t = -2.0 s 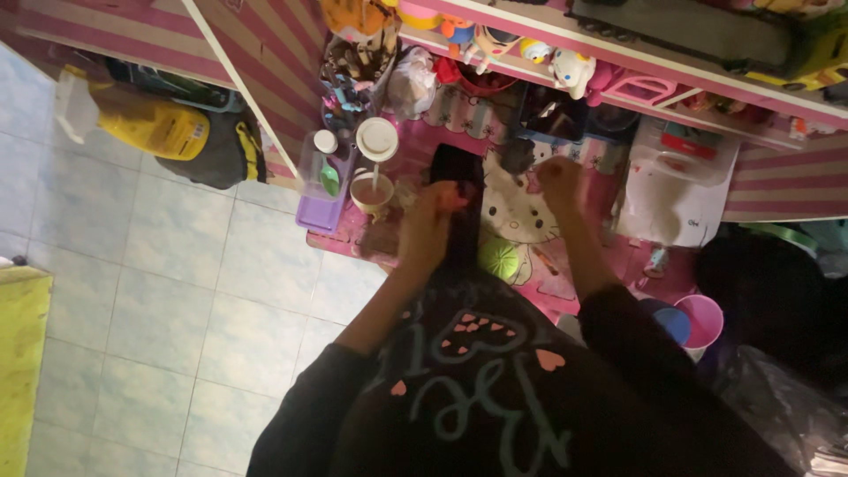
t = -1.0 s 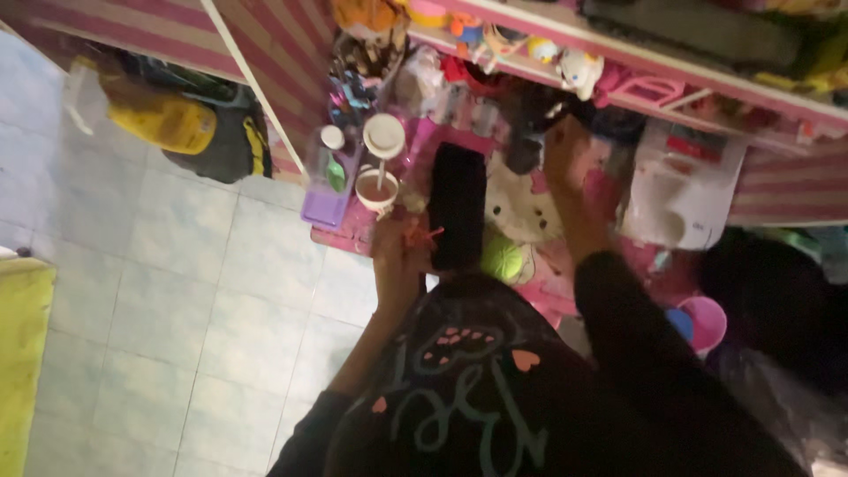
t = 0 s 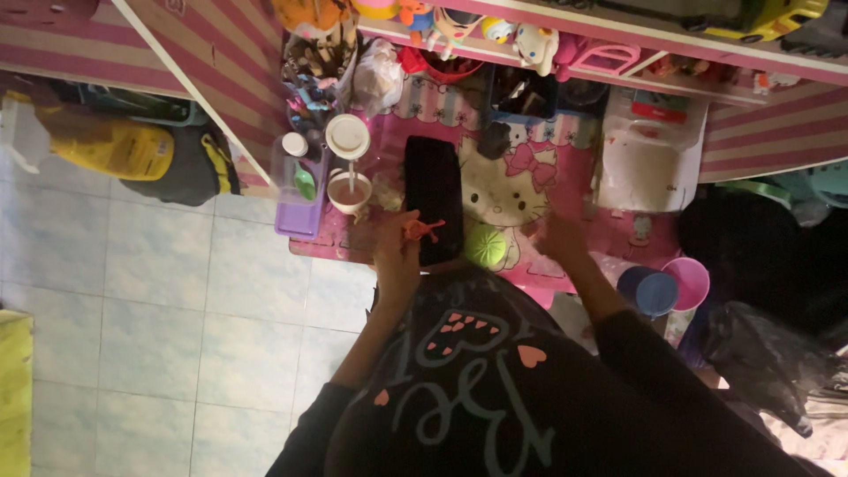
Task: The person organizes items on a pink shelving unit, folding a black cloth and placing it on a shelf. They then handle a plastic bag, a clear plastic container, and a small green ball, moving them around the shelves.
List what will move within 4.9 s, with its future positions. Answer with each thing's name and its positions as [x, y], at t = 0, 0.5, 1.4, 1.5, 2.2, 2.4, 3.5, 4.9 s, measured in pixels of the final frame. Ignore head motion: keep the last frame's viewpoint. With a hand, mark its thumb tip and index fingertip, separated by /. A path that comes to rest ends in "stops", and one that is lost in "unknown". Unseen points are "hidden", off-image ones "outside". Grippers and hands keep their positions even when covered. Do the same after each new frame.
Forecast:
small red-orange plastic toy: [420, 231] [421, 232] [414, 232] [417, 229] [419, 235] [418, 235] [455, 223] [438, 224]
left hand: [412, 239]/[413, 216] [414, 240]/[414, 215] [409, 239]/[409, 217] [411, 239]/[412, 216] [410, 243]/[411, 219] [406, 244]/[407, 218] [432, 233]/[435, 213] [417, 226]/[422, 210]
right hand: [534, 238]/[539, 221] [536, 236]/[535, 224] [552, 177]/[566, 176] [549, 205]/[562, 203] [551, 100]/[551, 105] [552, 100]/[554, 104] [535, 108]/[523, 104] [524, 127]/[538, 127]

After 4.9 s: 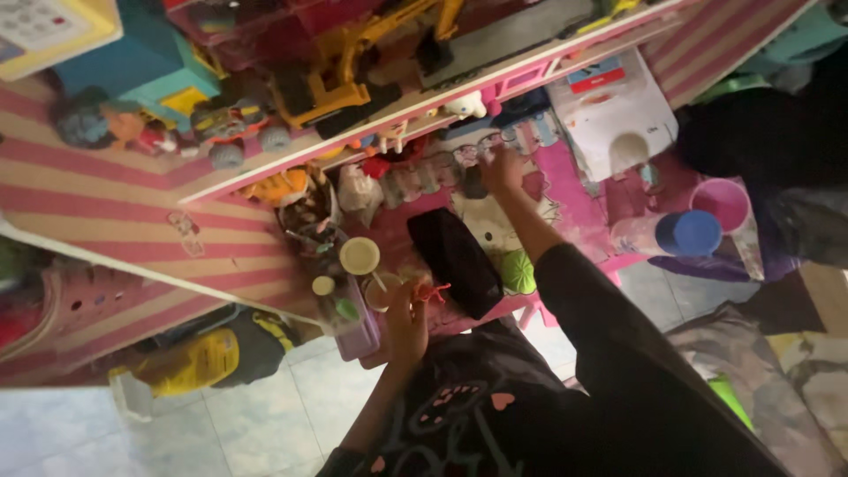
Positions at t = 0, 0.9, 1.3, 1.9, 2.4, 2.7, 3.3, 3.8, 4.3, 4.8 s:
small red-orange plastic toy: [429, 291] [533, 257] [558, 228] [542, 137] [534, 122] [551, 126] [551, 126] hidden hidden hidden
small green ball: [518, 272] [518, 272] [518, 272] [518, 272] [518, 272] [518, 272] [558, 235] [555, 155] [552, 126] [526, 134]
left hand: [422, 293]/[420, 277] [521, 280]/[519, 239] [518, 260]/[515, 234] [476, 262]/[476, 250] [465, 271]/[466, 257] [469, 272]/[471, 258] [517, 211]/[517, 198] [520, 154]/[519, 143] [517, 174]/[523, 144] [525, 193]/[527, 163]
right hand: [477, 153]/[490, 145] [521, 265]/[516, 258] [557, 232]/[550, 226] [545, 141]/[545, 139] [533, 127]/[533, 122] [520, 249]/[534, 231] [558, 235]/[568, 228] [556, 161]/[561, 147] [555, 133]/[559, 120] [522, 136]/[538, 115]

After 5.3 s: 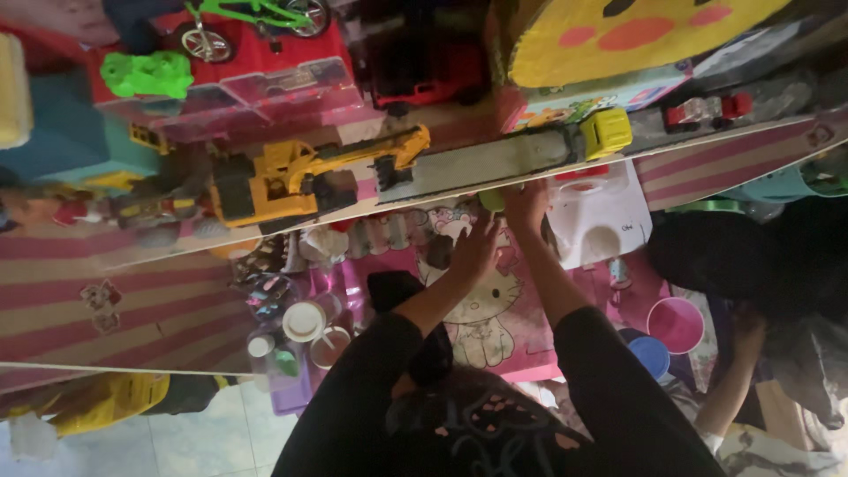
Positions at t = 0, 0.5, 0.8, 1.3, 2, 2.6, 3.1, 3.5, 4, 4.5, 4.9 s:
small green ball: [496, 199] [499, 197] [486, 172] stops
black cloth pouch: [412, 325] [412, 325] [412, 325] [412, 325] [416, 319] [405, 318] [408, 309] [229, 338] [157, 451] [199, 447] [220, 441]
clear bottle with blue lid: [644, 355] [644, 355] [644, 355] [644, 355] [644, 355] [644, 355] [619, 340] [509, 334] [356, 353] [344, 349] [348, 336]
left hand: [499, 252]/[496, 217] [503, 245]/[498, 211] [501, 238]/[494, 203] [489, 221]/[488, 189] [405, 292]/[383, 269] [391, 321]/[370, 301] [359, 337]/[354, 304] [168, 430]/[155, 382] outside/[73, 469] outside/[120, 457] [181, 467]/[159, 443]
right hand: [507, 179]/[522, 164] [509, 184]/[524, 170] [520, 215]/[521, 218] [518, 181]/[513, 170] [433, 307]/[448, 292] [435, 324]/[448, 316] [601, 339]/[661, 338] [503, 355]/[540, 326] [339, 385]/[331, 349] [330, 386]/[319, 347] [333, 381]/[326, 332]

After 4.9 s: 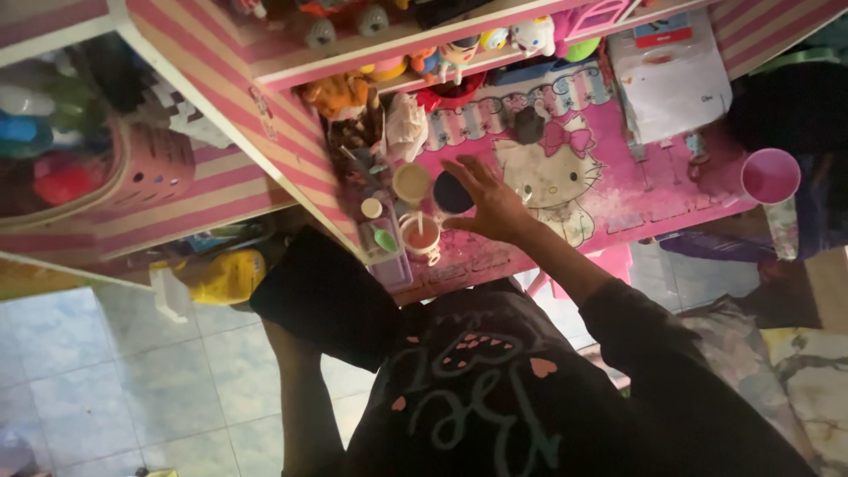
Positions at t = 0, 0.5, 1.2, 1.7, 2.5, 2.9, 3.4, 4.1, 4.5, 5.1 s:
black cloth pouch: [325, 297] [334, 304] [367, 311] [417, 271] [379, 284] [367, 316] [335, 352] [293, 337] [444, 301] [592, 229]
clear bottle with blue lid: [453, 192] [430, 181] stops
pink plastic mug: [767, 176] [767, 176] [767, 176] [767, 176] [761, 168] [646, 184] [454, 234] [421, 232] [425, 219] [429, 204]
crumpled clear plastic wrapper: [521, 193] [533, 191] [529, 137] [625, 196] [596, 203] stops
small dark grey lump: [527, 125] [527, 125] [534, 111] [631, 168] [605, 178] stops
left hand: [310, 288]/[288, 268] [328, 287]/[314, 274] [349, 298]/[337, 288] [412, 255]/[404, 243] [370, 273]/[353, 261] [348, 322]/[350, 314] [285, 364]/[318, 335] [274, 356]/[273, 317] [429, 300]/[421, 265] [596, 224]/[580, 213]
right hand: [450, 218]/[452, 160] [529, 158]/[537, 157] [521, 116]/[536, 113] [618, 176]/[621, 165] [722, 178]/[779, 142] [606, 213]/[646, 154] [444, 255]/[457, 204] [406, 249]/[437, 199] [539, 269]/[537, 248] [604, 236]/[608, 225]

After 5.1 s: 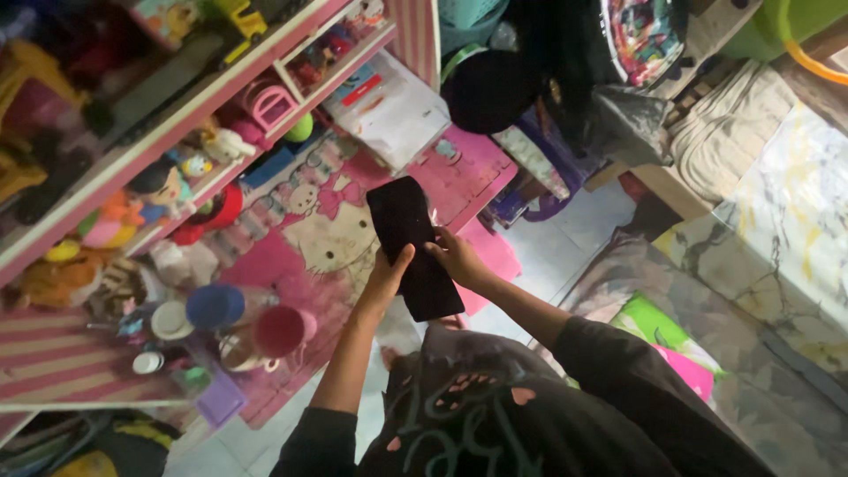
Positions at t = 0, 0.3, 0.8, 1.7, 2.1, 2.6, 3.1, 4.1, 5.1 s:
black cloth pouch: [415, 248] [427, 224] [428, 160] [421, 154] stops
black plastic bag: [629, 122] [629, 122] [629, 122] [621, 83] [692, 45] [661, 93] [545, 178] [435, 290] [397, 338]
left hand: [408, 248]/[401, 238] [422, 226]/[414, 218] [429, 152]/[409, 162] [491, 114]/[453, 91] [614, 72]/[606, 53] [592, 111]/[599, 85] [538, 209]/[489, 196] [439, 302]/[399, 297] [376, 337]/[379, 337]
right hand: [429, 247]/[431, 231] [437, 225]/[442, 208] [497, 228]/[500, 220] [614, 131]/[624, 115] [622, 131]/[616, 104] [599, 172]/[600, 150] [537, 179]/[532, 186] [446, 312]/[434, 305] [406, 208]/[388, 176]

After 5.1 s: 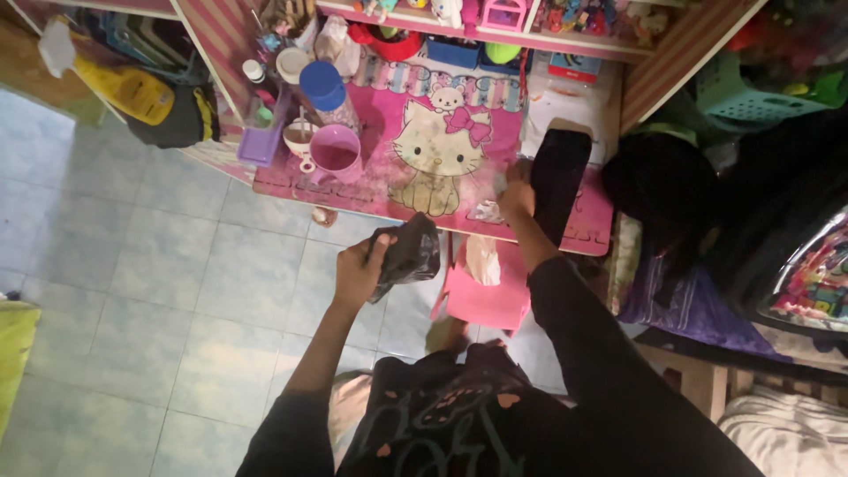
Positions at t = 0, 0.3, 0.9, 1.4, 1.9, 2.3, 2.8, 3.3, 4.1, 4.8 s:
crumpled clear plastic wrapper: [490, 208] [506, 134] [452, 142] hidden hidden hidden hidden hidden hidden hidden
small dark grey lump: [519, 171] [534, 123] hidden hidden hidden hidden hidden hidden hidden hidden
black plastic bag: [405, 254] [406, 215] [425, 154] [437, 164] [436, 156] [430, 141] [468, 133] [462, 153] stops
orange plastic cup: hidden hidden hidden hidden hidden hidden outside outside outside [574, 252]
left hand: [389, 238]/[388, 242] [382, 209]/[385, 206] [394, 136]/[412, 127] [439, 129]/[450, 120] [485, 108]/[477, 114] [548, 100]/[513, 85] [725, 181]/[719, 148] [815, 208]/[820, 173] [632, 258]/[626, 237] [587, 267]/[535, 236]
right hand: [501, 193]/[518, 159] [505, 148]/[508, 152] [458, 172]/[465, 138] [480, 182]/[474, 169] [611, 208]/[626, 191] outside outside outside outside [608, 303]/[604, 278]

